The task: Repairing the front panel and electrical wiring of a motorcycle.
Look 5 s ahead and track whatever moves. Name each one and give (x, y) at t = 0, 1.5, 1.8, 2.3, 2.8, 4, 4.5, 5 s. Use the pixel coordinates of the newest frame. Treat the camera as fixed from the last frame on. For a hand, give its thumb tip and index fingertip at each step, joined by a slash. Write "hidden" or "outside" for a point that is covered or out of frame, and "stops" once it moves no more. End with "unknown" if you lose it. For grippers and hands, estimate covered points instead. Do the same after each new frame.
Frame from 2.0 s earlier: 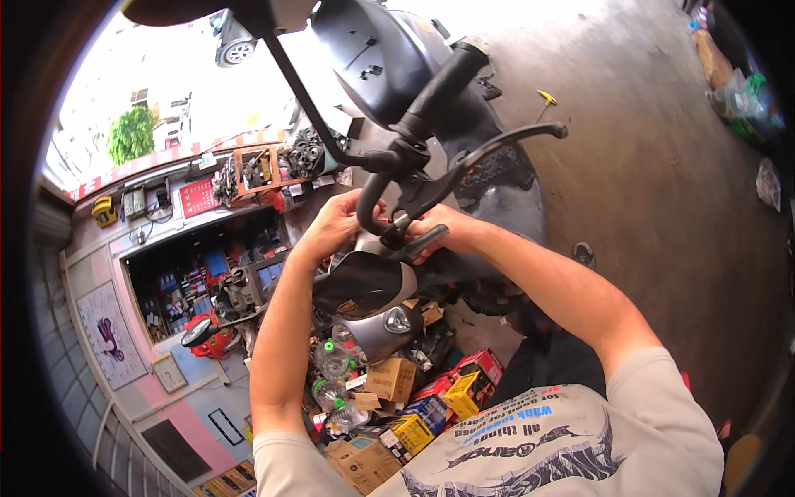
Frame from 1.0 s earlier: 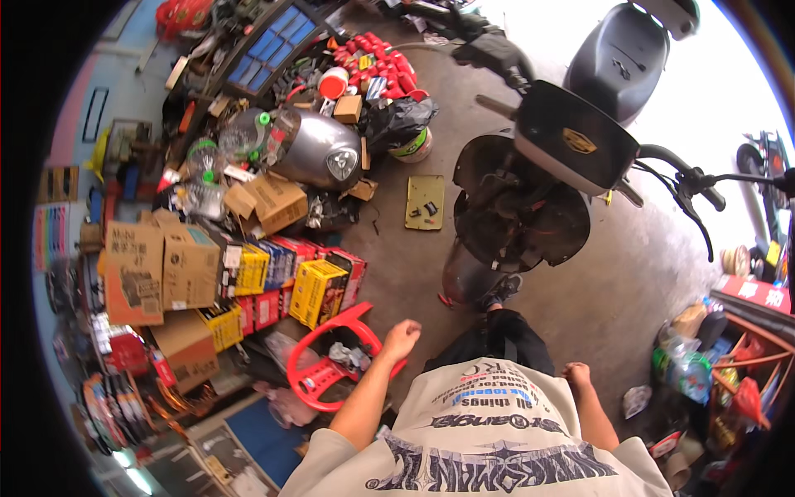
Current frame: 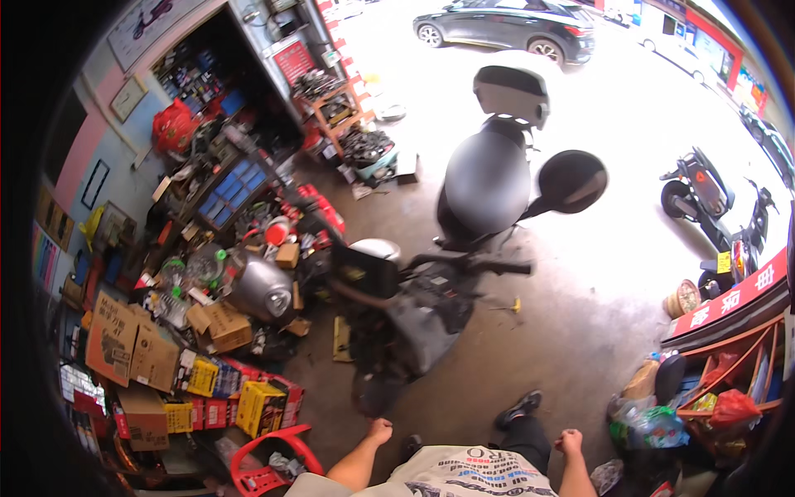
left hand: (391, 427)/(392, 424) (591, 162)/(589, 164) (557, 136)/(556, 138) (520, 111)/(519, 112) (477, 135)/(476, 139) (447, 97)/(447, 98) (447, 98)/(447, 96) (478, 102)/(477, 104)
right hand: (563, 433)/(562, 432) (654, 212)/(653, 214) (621, 131)/(618, 132) (566, 104)/(565, 106) (468, 66)/(467, 68) (319, 108)/(315, 109) (311, 96)/(307, 97) (382, 108)/(382, 111)

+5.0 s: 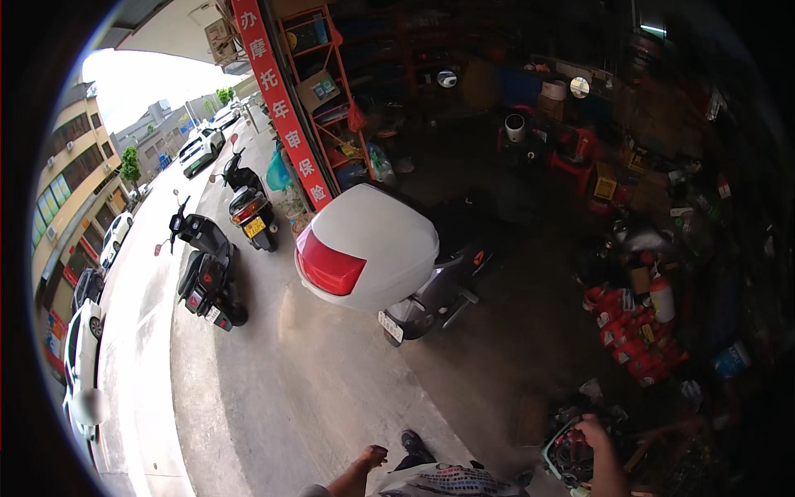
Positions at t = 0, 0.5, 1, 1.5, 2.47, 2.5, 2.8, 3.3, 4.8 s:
red-handled pliers: hidden (353, 366) (254, 302) (357, 265) (433, 216) (436, 213) (455, 184) (492, 153) (496, 140)
left hand: (388, 453)/(391, 453) (317, 433)/(319, 431) (264, 374)/(269, 377) (271, 311)/(274, 312) (361, 194)/(363, 196) (366, 192)/(368, 194) (409, 174)/(407, 177) (461, 157)/(468, 157) (508, 143)/(509, 145)
right hand: (577, 427)/(575, 421) (352, 372)/(352, 372) (259, 307)/(259, 310) (347, 267)/(354, 269) (428, 217)/(424, 217) (432, 214)/(428, 214) (455, 181)/(452, 183) (488, 152)/(484, 156) (492, 140)/(489, 141)

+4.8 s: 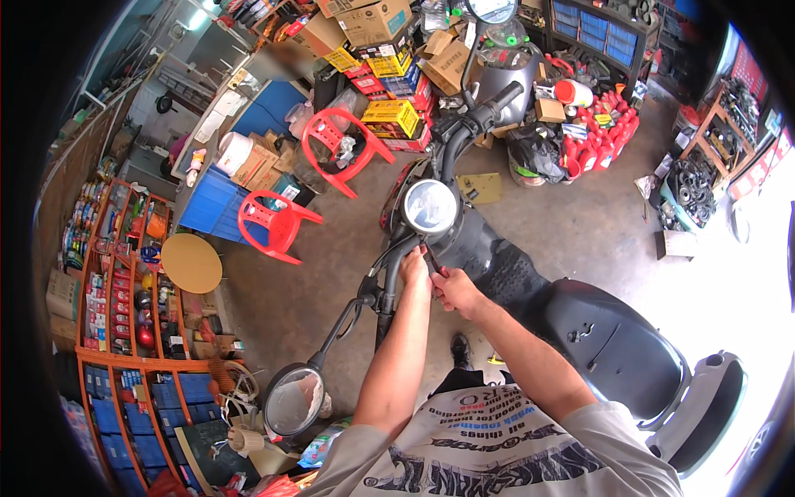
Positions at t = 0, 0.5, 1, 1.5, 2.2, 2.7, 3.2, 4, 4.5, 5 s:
red-handled pliers: (435, 267) (446, 258) (443, 262) (438, 261) (472, 276) (529, 321) (606, 377) (649, 379) stops
left hand: (417, 241)/(419, 240) (423, 241)/(429, 245) (429, 246)/(430, 243) (416, 247)/(418, 246) (415, 267)/(419, 260) (437, 355)/(439, 352) (444, 361)/(447, 360) (440, 367)/(441, 365) (424, 386)/(426, 383) (372, 422)/(374, 419)
right hand: (433, 275)/(437, 284) (441, 272)/(450, 280) (444, 276)/(452, 284) (437, 275)/(447, 282) (471, 292)/(480, 303) (526, 337)/(527, 346) (598, 380)/(591, 385) (642, 385)/(653, 379) (603, 333)/(607, 323) (466, 308)/(471, 297)

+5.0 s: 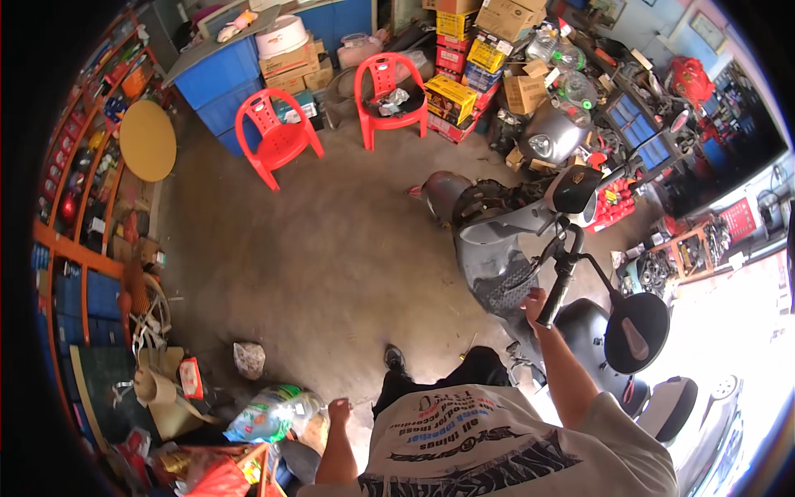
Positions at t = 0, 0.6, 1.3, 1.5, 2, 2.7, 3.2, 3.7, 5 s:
left hand: (346, 402)/(347, 399) (330, 307)/(333, 308) (400, 184)/(400, 187) (429, 176)/(431, 180) (490, 186)/(493, 193) (533, 216)/(531, 222) (540, 207)/(528, 214) (533, 222)/(539, 226) (534, 237)/(536, 239)
right hand: (526, 297)/(528, 288) (514, 297)/(532, 291) (541, 277)/(550, 283) (535, 274)/(533, 275) (535, 228)/(538, 236) (535, 199)/(544, 204) (533, 194)/(543, 200) (541, 195)/(541, 197) (546, 192)/(546, 196)

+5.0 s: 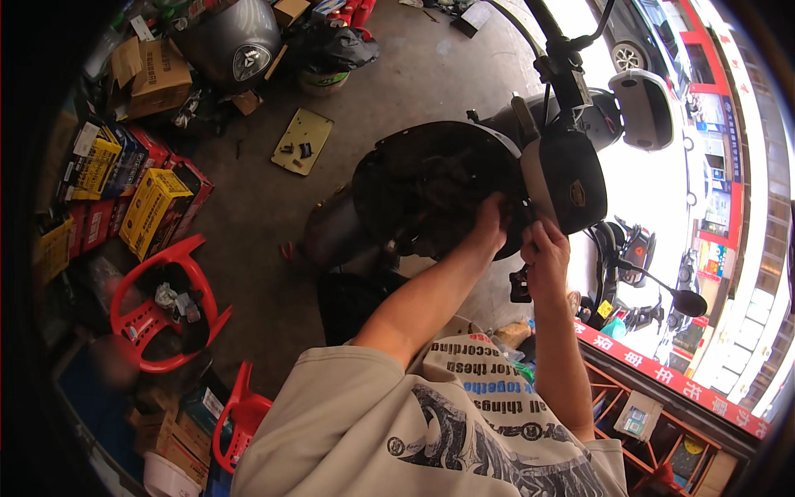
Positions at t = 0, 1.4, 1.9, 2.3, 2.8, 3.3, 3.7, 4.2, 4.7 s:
thin dark hex key: (530, 211) (511, 192) (509, 187) (498, 190) (507, 192) (505, 190) (503, 174) (491, 191) (481, 182)
left hand: (502, 194)/(508, 195) (504, 204)/(506, 201) (502, 208)/(502, 203) (497, 202)/(495, 196) (494, 203)/(489, 195) (492, 201)/(485, 191) (493, 188)/(486, 177) (498, 213)/(488, 197) (468, 213)/(474, 210)
right hand: (538, 222)/(531, 214) (494, 204)/(492, 201) (493, 194)/(488, 188) (482, 199)/(481, 199) (489, 205)/(491, 193) (484, 198)/(481, 202) (489, 182)/(482, 188) (473, 203)/(475, 199) (473, 201)/(480, 183)

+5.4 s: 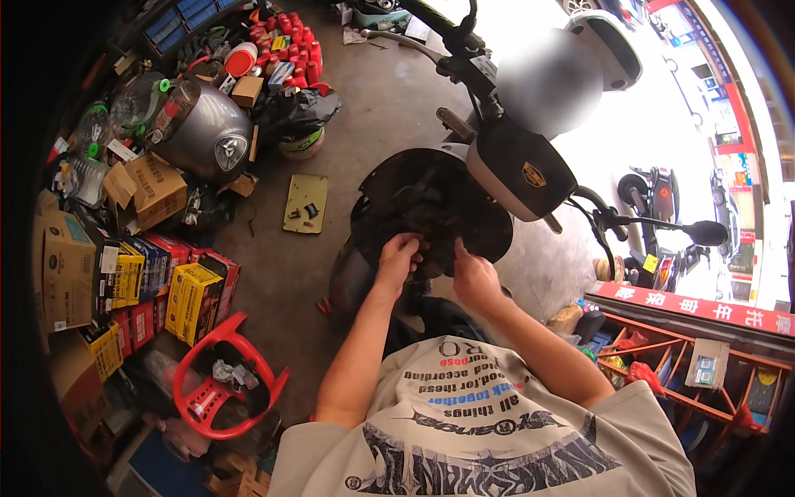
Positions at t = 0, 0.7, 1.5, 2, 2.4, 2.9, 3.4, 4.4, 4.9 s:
thin dark hex key: (457, 236) (486, 261) (485, 247) (473, 244) (487, 248) (485, 243) (479, 242) hidden hidden
left hand: (417, 241)/(422, 238) (457, 219)/(451, 200) (442, 209)/(439, 202) (438, 205)/(433, 194) (445, 206)/(435, 193) (446, 206)/(443, 201) (444, 206)/(443, 192) (428, 225)/(414, 208) (408, 233)/(404, 217)
right hand: (460, 268)/(463, 240) (495, 285)/(489, 265) (491, 264)/(487, 253) (472, 251)/(464, 252) (486, 258)/(478, 259) (480, 252)/(473, 252) (469, 250)/(462, 240) (458, 222)/(453, 223) (466, 226)/(459, 226)

